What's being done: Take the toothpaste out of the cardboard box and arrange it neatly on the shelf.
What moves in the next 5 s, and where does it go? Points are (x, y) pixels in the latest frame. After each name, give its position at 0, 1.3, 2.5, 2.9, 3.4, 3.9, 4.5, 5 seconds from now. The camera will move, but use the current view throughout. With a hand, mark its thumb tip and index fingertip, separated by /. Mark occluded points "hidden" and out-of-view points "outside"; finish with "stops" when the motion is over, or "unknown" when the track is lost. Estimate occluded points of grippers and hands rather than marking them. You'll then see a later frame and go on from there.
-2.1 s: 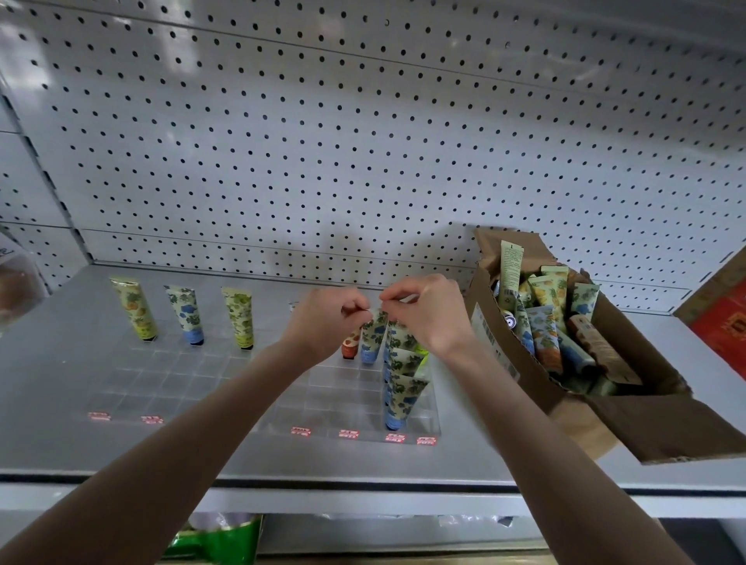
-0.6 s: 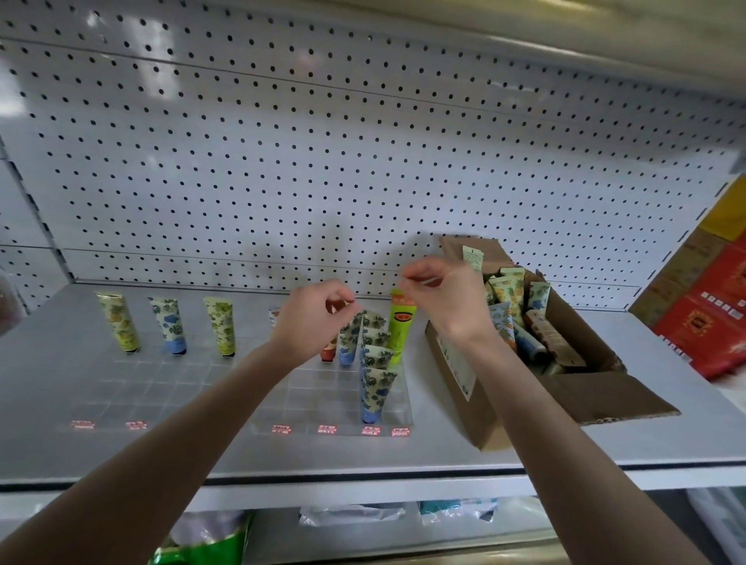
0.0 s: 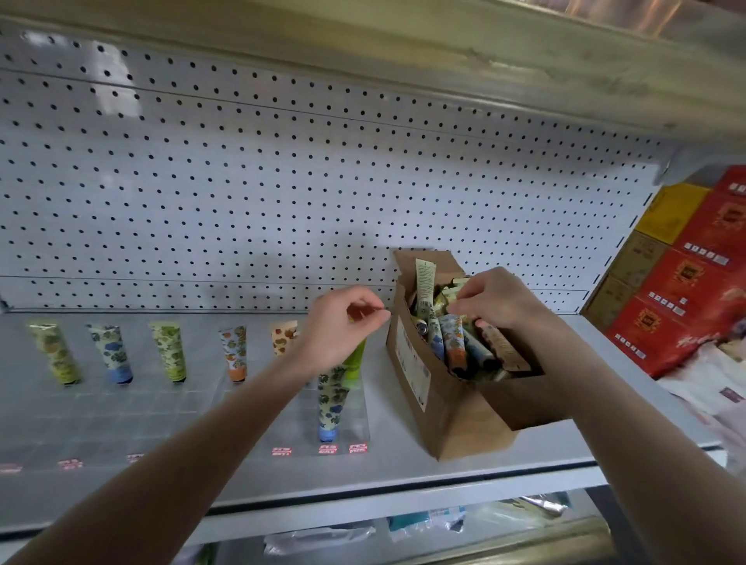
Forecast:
pale green tube with blue pattern: (435, 335) (355, 288) (301, 350) (296, 358) (302, 361) (305, 371) stops
left hand: (386, 312)/(385, 309) (350, 316)/(352, 305) (296, 345)/(289, 349) (293, 341)/(291, 341) (297, 345)/(291, 347) (305, 356)/(296, 358) (306, 349)/(299, 357) (327, 311)/(327, 315)
right hand: (447, 306)/(457, 303) (367, 258)/(371, 249) (308, 331)/(294, 322) (303, 329)/(293, 324) (327, 308)/(315, 306) (336, 311)/(325, 308) (340, 312)/(328, 306) (382, 294)/(369, 285)

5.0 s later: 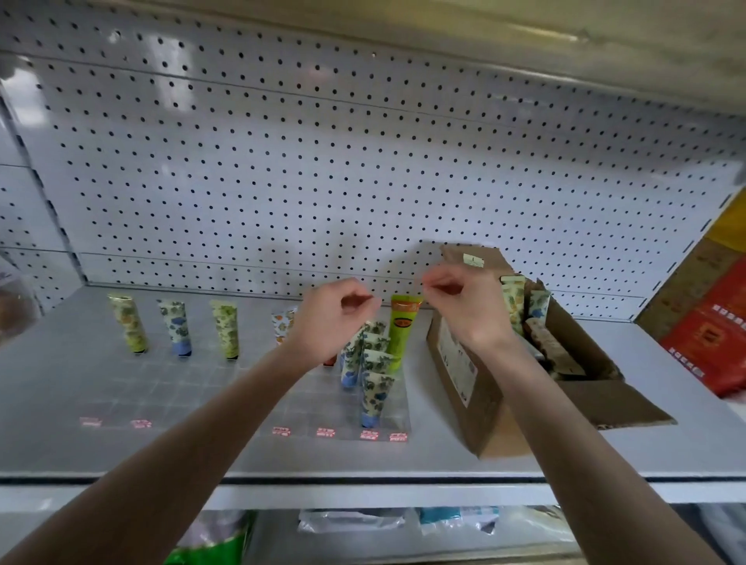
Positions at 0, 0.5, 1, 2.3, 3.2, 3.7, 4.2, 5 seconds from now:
peach tube with red pattern: (552, 350) (552, 350) (552, 341) (343, 300) (323, 343) (325, 352) (323, 352) (331, 345)
left hand: (378, 300)/(377, 304) (448, 303)/(448, 304) (466, 305)/(467, 309) (338, 322)/(342, 323) (325, 348)/(325, 345) (325, 349)/(324, 342) (324, 346)/(322, 341) (322, 336)/(321, 334)
right hand: (433, 287)/(421, 277) (523, 300)/(523, 292) (546, 348)/(562, 345) (347, 289)/(346, 295) (326, 321)/(327, 323) (332, 330)/(330, 331) (336, 326)/(330, 326) (344, 309)/(338, 307)

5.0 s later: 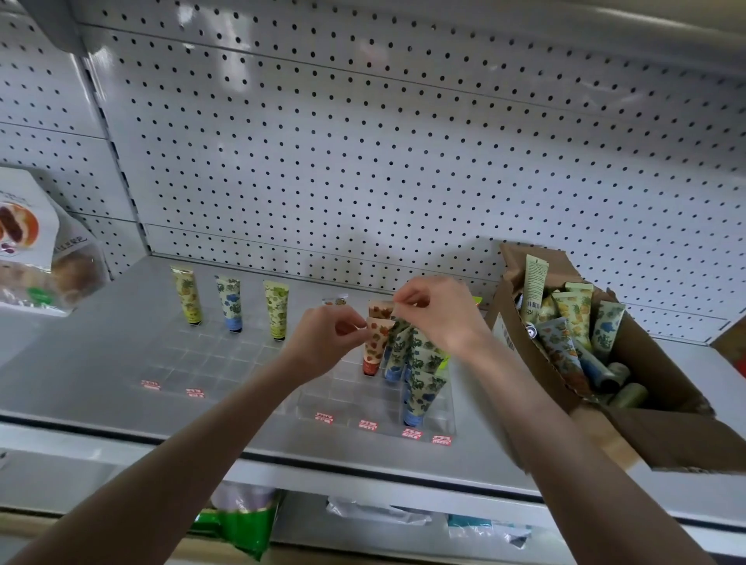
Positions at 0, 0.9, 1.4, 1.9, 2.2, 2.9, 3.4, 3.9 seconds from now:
pale green tube with blue pattern: (594, 368) (594, 368) (595, 363) (612, 299) (539, 290) (411, 321) (399, 352) (398, 368)
left hand: (371, 328)/(369, 326) (501, 313)/(500, 311) (522, 322)/(522, 320) (513, 317)/(513, 313) (514, 320)/(502, 314) (409, 343)/(397, 339) (396, 367)/(386, 361) (395, 376)/(391, 368)
right hand: (397, 303)/(391, 300) (588, 320)/(591, 313) (572, 358)/(610, 361) (592, 309)/(601, 299) (520, 286)/(524, 283) (414, 299)/(417, 300) (402, 331)/(403, 325) (400, 340)/(400, 336)

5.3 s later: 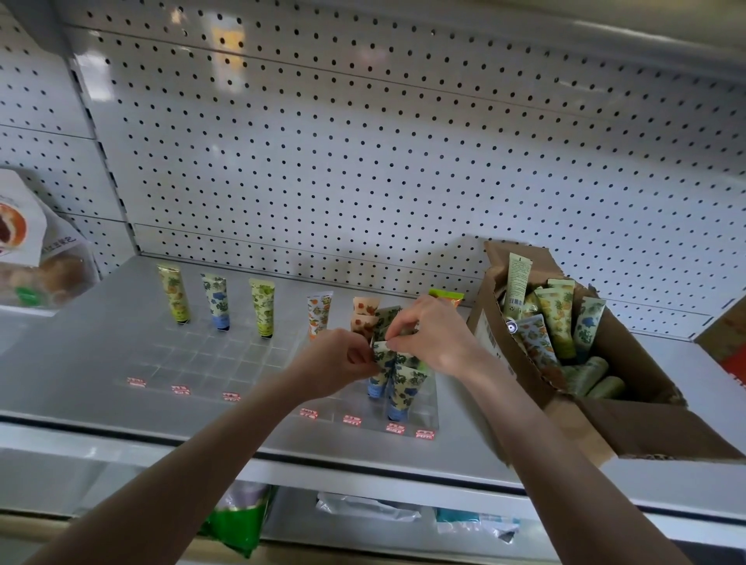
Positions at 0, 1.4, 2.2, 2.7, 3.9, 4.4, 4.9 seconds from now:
pale green tube with blue pattern: (586, 325) (586, 325) (590, 325) (594, 314) (375, 363) (378, 380) (377, 390)
left hand: (381, 367)/(375, 366) (456, 313)/(451, 313) (526, 312)/(522, 314) (517, 311)/(515, 310) (378, 367)/(358, 366) (382, 382)/(363, 382) (382, 388)/(370, 389)
right hand: (383, 336)/(383, 336) (545, 281)/(542, 279) (592, 311)/(601, 312) (604, 283)/(607, 291) (379, 333)/(378, 335) (386, 352)/(382, 351) (382, 357)/(379, 360)

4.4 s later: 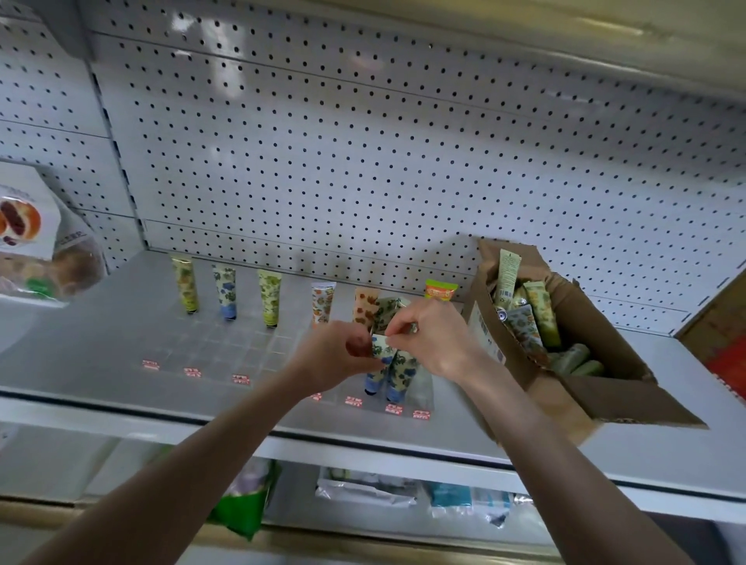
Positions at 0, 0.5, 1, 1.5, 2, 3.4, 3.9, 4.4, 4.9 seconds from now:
light blue tube with orange pattern: (526, 333) (526, 333) (526, 333) (526, 333) (526, 333) (569, 260) (363, 275) (308, 307) (312, 319)
left hand: (383, 363)/(365, 364) (382, 370)/(371, 370) (382, 370)/(369, 369) (381, 373)/(368, 369) (392, 331)/(370, 339) (483, 314)/(483, 304) (360, 313)/(356, 291) (316, 325)/(309, 319) (314, 323)/(312, 317)
right hand: (386, 335)/(383, 334) (382, 340)/(380, 342) (381, 340)/(378, 340) (385, 339)/(382, 335) (432, 296)/(429, 301) (557, 235)/(570, 228) (371, 248)/(369, 253) (317, 284)/(315, 285) (328, 294)/(318, 294)

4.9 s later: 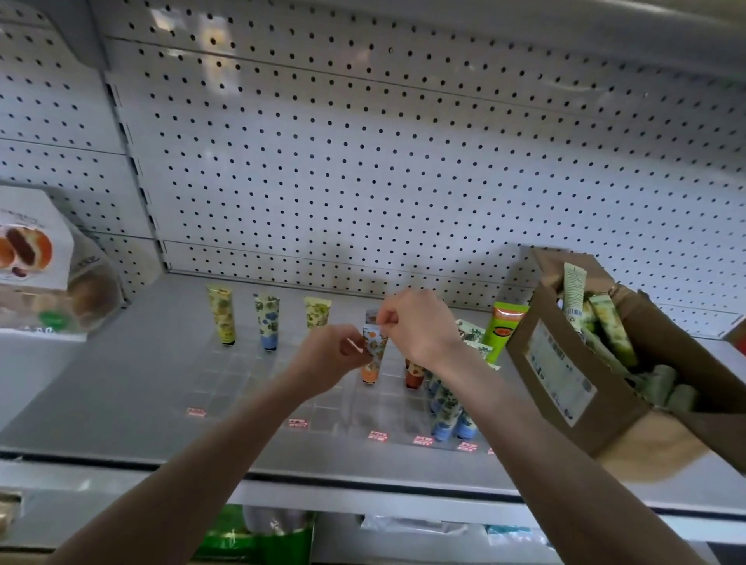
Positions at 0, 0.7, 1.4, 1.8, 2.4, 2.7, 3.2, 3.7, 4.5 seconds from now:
light green tube with leaf pattern: (574, 296) (574, 296) (574, 296) (574, 295) (576, 293) (576, 285) (573, 264) (472, 276) (342, 308)
left hand: (371, 354)/(366, 347) (371, 353)/(368, 343) (385, 312)/(376, 305) (501, 310)/(493, 303) (559, 312)/(553, 308) (547, 306)/(541, 303) (561, 304)/(553, 293) (476, 323)/(455, 319) (344, 328)/(344, 316)
right hand: (388, 323)/(377, 324) (388, 323)/(378, 324) (435, 289)/(429, 293) (566, 270)/(562, 274) (568, 302)/(586, 307) (566, 300)/(582, 298) (582, 247)/(559, 251) (486, 250)/(491, 252) (356, 283)/(353, 281)

